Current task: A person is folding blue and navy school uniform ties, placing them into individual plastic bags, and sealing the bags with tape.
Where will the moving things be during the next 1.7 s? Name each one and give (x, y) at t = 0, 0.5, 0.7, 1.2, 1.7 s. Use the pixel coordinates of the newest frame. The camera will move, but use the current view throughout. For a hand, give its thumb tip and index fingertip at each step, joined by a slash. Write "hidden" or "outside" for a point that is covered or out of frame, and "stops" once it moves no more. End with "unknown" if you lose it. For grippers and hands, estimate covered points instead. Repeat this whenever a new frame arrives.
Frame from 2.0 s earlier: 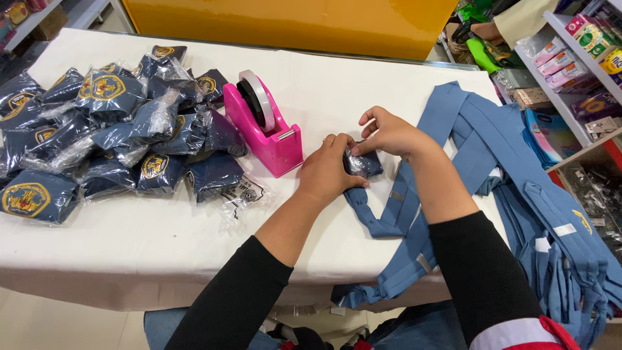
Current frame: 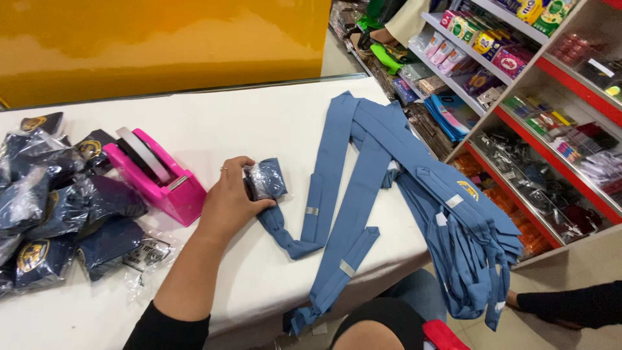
folded blue tie in clear plastic bag: (265, 181) (264, 179) (264, 183) (242, 163) outside
left hand: (271, 207)/(250, 166) (270, 207)/(251, 164) (271, 209)/(251, 167) (257, 189)/(225, 152) (23, 195)/outside

